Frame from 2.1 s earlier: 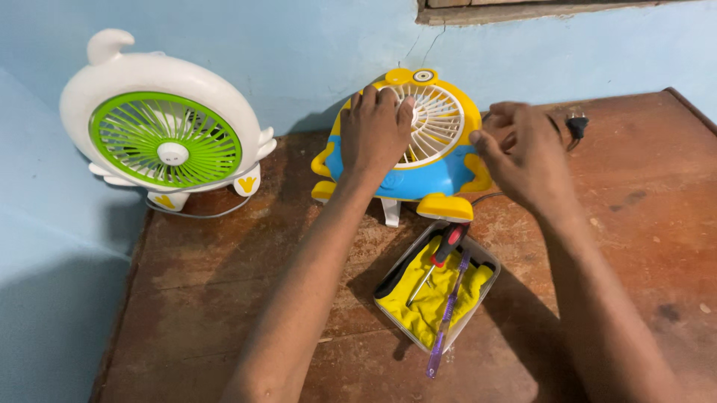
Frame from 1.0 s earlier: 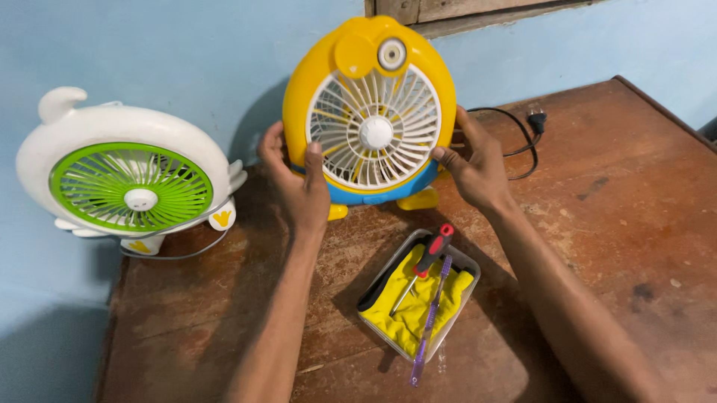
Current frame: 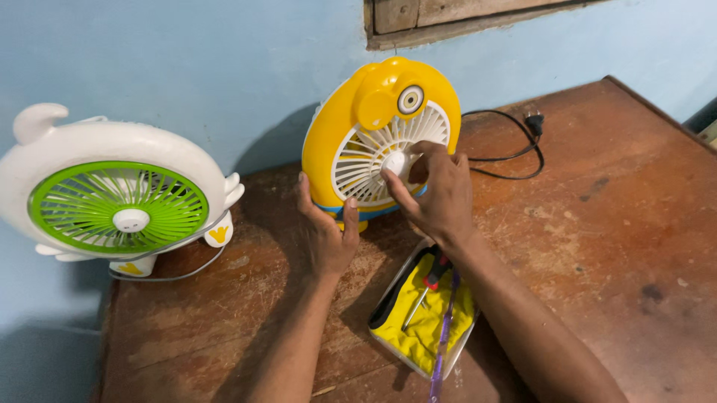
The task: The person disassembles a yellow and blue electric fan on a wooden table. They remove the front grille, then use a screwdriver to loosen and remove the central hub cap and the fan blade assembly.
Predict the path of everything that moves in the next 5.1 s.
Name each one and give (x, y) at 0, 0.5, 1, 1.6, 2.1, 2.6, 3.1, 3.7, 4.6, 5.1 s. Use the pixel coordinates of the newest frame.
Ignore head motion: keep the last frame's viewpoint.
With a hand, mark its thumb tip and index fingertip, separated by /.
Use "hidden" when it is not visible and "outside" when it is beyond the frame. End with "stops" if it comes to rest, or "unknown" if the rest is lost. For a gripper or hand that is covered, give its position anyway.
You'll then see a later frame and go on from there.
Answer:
right hand: (387, 174)/(415, 150) (383, 179)/(399, 155) (383, 182)/(403, 153) (385, 184)/(398, 157) (385, 185)/(403, 155) (384, 180)/(405, 153) (384, 181)/(408, 155) (385, 185)/(405, 154) (392, 188)/(410, 155) (392, 189)/(407, 155)

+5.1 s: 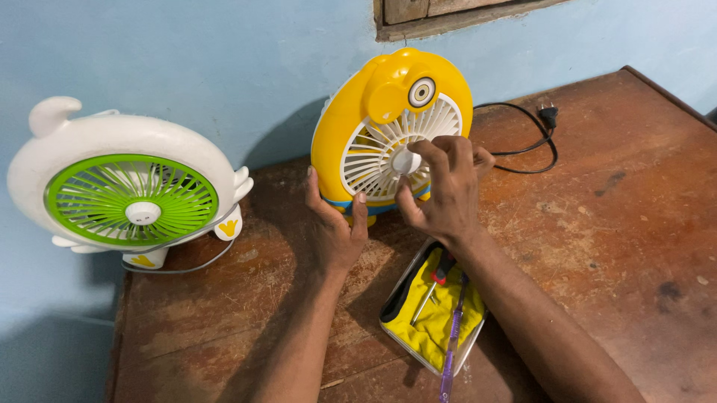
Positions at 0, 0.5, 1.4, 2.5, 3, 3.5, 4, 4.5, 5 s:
round white front grille: (401, 151) (401, 151) (401, 151) (401, 151) (401, 151) (401, 151) (401, 151) (382, 163) (384, 162)
small white hub cap knob: (407, 161) (407, 160) (416, 163) (441, 249) (431, 285) stops
left hand: (361, 198)/(313, 173) (362, 197)/(312, 172) (362, 196)/(313, 172) (355, 197)/(311, 171) (379, 204)/(377, 172) (378, 210)/(381, 173) (370, 203)/(364, 173) (350, 198)/(324, 169) (348, 198)/(329, 169)
right hand: (404, 181)/(420, 146) (402, 181)/(424, 145) (407, 181)/(430, 149) (455, 269)/(429, 244) (452, 305)/(421, 281) (435, 290)/(426, 263) (467, 187)/(474, 152) (441, 211)/(434, 172) (440, 207)/(440, 159)

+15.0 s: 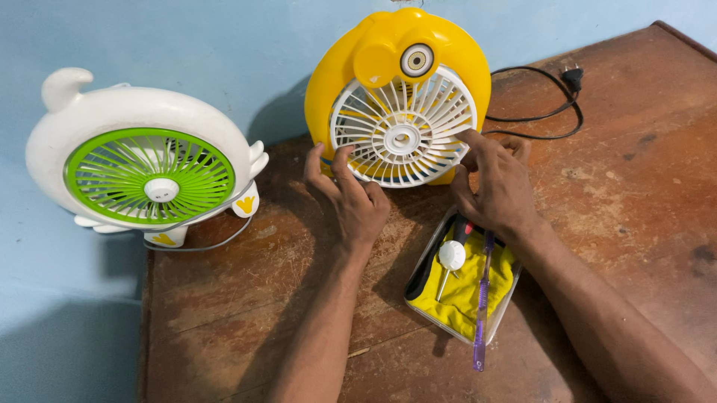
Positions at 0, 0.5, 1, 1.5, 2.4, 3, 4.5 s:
round white front grille: (402, 137) (403, 138) (402, 139) (404, 139) (407, 144) (416, 147) (548, 145)
left hand: (358, 181)/(345, 146) (372, 176)/(348, 150) (375, 176)/(349, 152) (376, 176)/(350, 150) (378, 179)/(354, 155) (386, 186)/(362, 163) (407, 184)/(404, 152)
right hand: (462, 169)/(464, 133) (463, 169)/(464, 134) (462, 170)/(464, 136) (463, 171)/(464, 137) (468, 169)/(467, 143) (478, 167)/(476, 150) (609, 120)/(596, 117)

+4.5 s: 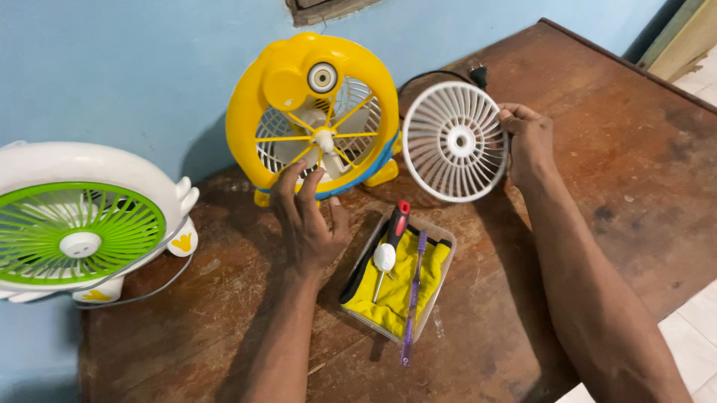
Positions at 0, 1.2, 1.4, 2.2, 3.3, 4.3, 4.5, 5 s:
round white front grille: (458, 141) (441, 178) stops
red and black screwdriver: (390, 244) (388, 247) (384, 254) (387, 200) (376, 157) (357, 177) (358, 174) (361, 170)
left hand: (331, 198)/(318, 170) (320, 200)/(309, 162) (321, 201)/(308, 162) (320, 203)/(310, 163) (322, 198)/(311, 155) (323, 197)/(317, 153) (322, 192)/(312, 153) (327, 164)/(296, 132)
right hand: (504, 111)/(494, 110) (382, 220)/(397, 213) (378, 220)/(393, 211) (411, 160)/(408, 169) (404, 168)/(423, 155) (372, 210)/(375, 181) (370, 201)/(381, 171) (376, 192)/(386, 164)

